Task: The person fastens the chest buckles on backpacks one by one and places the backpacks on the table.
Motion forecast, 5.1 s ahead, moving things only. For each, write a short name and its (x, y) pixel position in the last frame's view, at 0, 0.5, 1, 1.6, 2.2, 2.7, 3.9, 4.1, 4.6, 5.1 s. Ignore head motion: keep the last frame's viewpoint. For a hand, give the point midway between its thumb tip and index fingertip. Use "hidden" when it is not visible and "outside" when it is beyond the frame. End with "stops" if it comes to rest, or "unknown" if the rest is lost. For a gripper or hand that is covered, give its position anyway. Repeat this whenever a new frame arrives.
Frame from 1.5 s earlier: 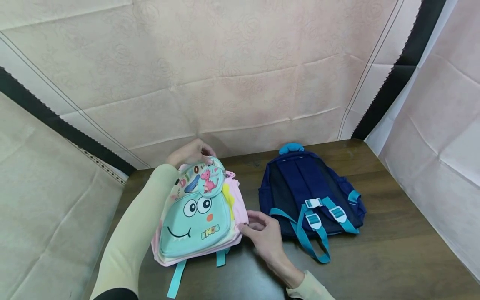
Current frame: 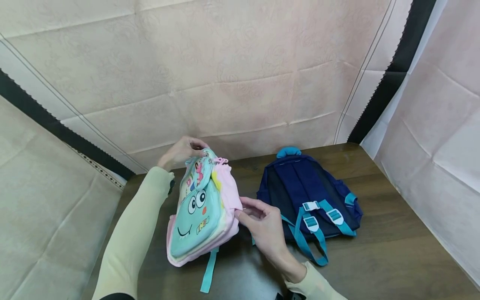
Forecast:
pink and mint cartoon backpack: (205, 207) (207, 204) (212, 199) (220, 194) (221, 191) (219, 194) (219, 196) (218, 196) (217, 196) (213, 197)
left hand: (206, 153) (203, 150) (202, 144) (200, 137) (198, 138) (196, 143) (198, 141) (198, 141) (196, 142) (192, 143)
right hand: (234, 205) (233, 200) (231, 191) (231, 181) (225, 186) (221, 189) (237, 191) (245, 192) (244, 204) (236, 215)

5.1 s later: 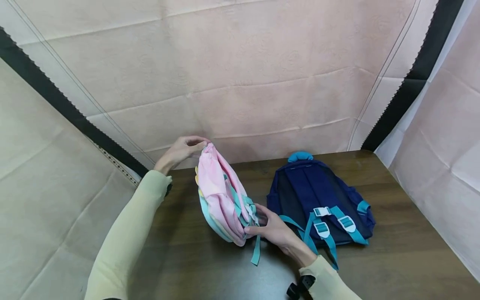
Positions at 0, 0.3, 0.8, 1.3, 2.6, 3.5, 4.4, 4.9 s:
pink and mint cartoon backpack: (224, 197) (222, 197) (213, 199) (204, 204) (209, 211) (212, 213) stops
left hand: (207, 143) (205, 144) (199, 149) (187, 159) (185, 177) (191, 182) (189, 184) (204, 184)
right hand: (247, 215) (243, 220) (241, 221) (240, 222) (246, 225) (246, 225) (247, 224) (255, 213)

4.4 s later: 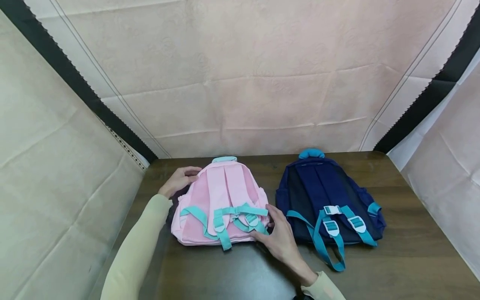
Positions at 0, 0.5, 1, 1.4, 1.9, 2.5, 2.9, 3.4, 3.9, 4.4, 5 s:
mint chest strap with white buckle: (237, 210) (237, 210) (239, 209) (237, 211) (230, 212) (227, 214) (227, 215) (226, 214) (225, 211) (227, 208) (229, 206)
left hand: (198, 174) (214, 175) (241, 201) (233, 216) (224, 217) (221, 219) (221, 218) (218, 215) (213, 212) (218, 210) (221, 210)
right hand: (256, 218) (265, 208) (249, 204) (239, 209) (232, 216) (231, 217) (232, 217) (230, 216) (230, 212) (232, 210) (233, 208)

